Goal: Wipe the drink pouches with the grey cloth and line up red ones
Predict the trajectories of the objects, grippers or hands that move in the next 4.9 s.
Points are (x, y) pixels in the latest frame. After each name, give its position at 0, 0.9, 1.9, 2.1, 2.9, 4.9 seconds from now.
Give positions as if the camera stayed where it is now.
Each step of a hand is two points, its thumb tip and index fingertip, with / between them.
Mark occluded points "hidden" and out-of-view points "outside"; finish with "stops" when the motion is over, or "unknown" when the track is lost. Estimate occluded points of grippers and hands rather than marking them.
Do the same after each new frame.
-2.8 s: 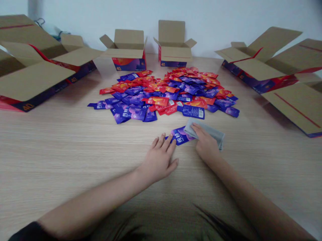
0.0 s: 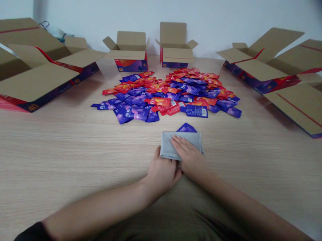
grey cloth: (181, 145) (194, 131) (199, 137) (200, 131) (198, 134) (204, 113)
purple drink pouch: (186, 130) (180, 138) (177, 142) (182, 140) (180, 142) (188, 119)
left hand: (182, 168)/(177, 153) (182, 167)/(176, 146) (181, 166)/(173, 147) (181, 165)/(174, 147) (181, 166)/(174, 146) (180, 75)/(176, 73)
right hand: (187, 150)/(174, 136) (195, 147)/(183, 132) (201, 147)/(187, 133) (201, 144)/(191, 128) (195, 146)/(184, 131) (205, 124)/(194, 111)

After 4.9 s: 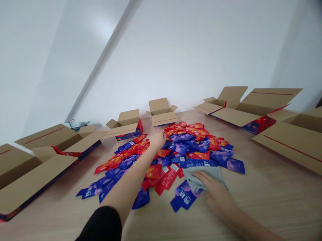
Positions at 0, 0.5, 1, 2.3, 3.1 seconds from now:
grey cloth: (204, 178) (202, 181) (204, 185) (235, 238) outside
purple drink pouch: (187, 194) (184, 197) (182, 201) (189, 203) (189, 203)
red drink pouch: hidden hidden hidden outside (189, 230)
left hand: (167, 139)/(165, 138) (162, 152)/(160, 148) unknown
right hand: (213, 195)/(192, 177) (210, 200)/(190, 182) (212, 205)/(190, 185) outside/(233, 226) outside

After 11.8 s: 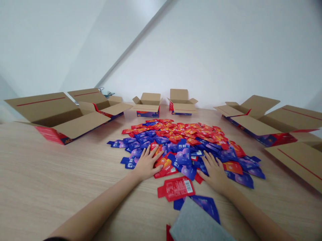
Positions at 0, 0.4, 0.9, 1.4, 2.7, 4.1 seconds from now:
grey cloth: (199, 224) (199, 224) (199, 224) (199, 224) (199, 224) (204, 235)
red drink pouch: (169, 233) (169, 233) (169, 233) (169, 233) (169, 233) outside
red drink pouch: (178, 188) (178, 188) (180, 184) (181, 177) (194, 165) (193, 162)
left hand: (161, 168)/(164, 152) (167, 174)/(172, 157) (172, 178)/(178, 169) (175, 184)/(180, 173) (188, 178)/(194, 171) outside/(180, 233)
right hand: (200, 170)/(201, 157) (193, 175)/(194, 159) (188, 176)/(182, 162) (191, 189)/(187, 177) unknown

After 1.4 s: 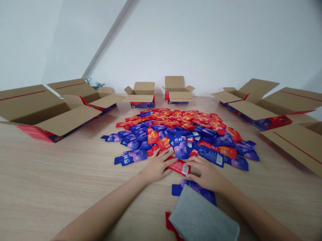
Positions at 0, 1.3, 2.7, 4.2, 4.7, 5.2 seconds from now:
grey cloth: (203, 217) (203, 217) (201, 216) (252, 207) (236, 201) (226, 201)
red drink pouch: (170, 225) (170, 225) (182, 235) (213, 214) (208, 208) (201, 207)
red drink pouch: (179, 167) (191, 154) (190, 151) stops
left hand: (173, 173)/(178, 162) (185, 167)/(192, 159) (160, 238)/(179, 218) outside/(195, 214) (187, 237)/(193, 211) outside/(194, 211)

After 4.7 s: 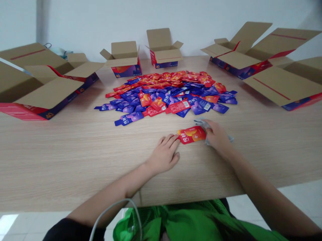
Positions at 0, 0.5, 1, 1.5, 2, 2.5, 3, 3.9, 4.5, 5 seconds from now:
grey cloth: (212, 131) (205, 132) (208, 136) (196, 135) (206, 132) (201, 134) (200, 137) (194, 137) (204, 129) (189, 138)
red drink pouch: (192, 135) (187, 137) (186, 137) (177, 139) (186, 137) (184, 140) (181, 140) (194, 124) (184, 136) (193, 125)
right hand: (208, 128)/(201, 120) (196, 136)/(188, 128) (197, 143)/(189, 130) (184, 144)/(182, 130) (204, 138)/(201, 124) (196, 142)/(190, 129) (194, 146)/(186, 131) (195, 147)/(185, 132) (200, 138)/(190, 125) (191, 145)/(179, 133)

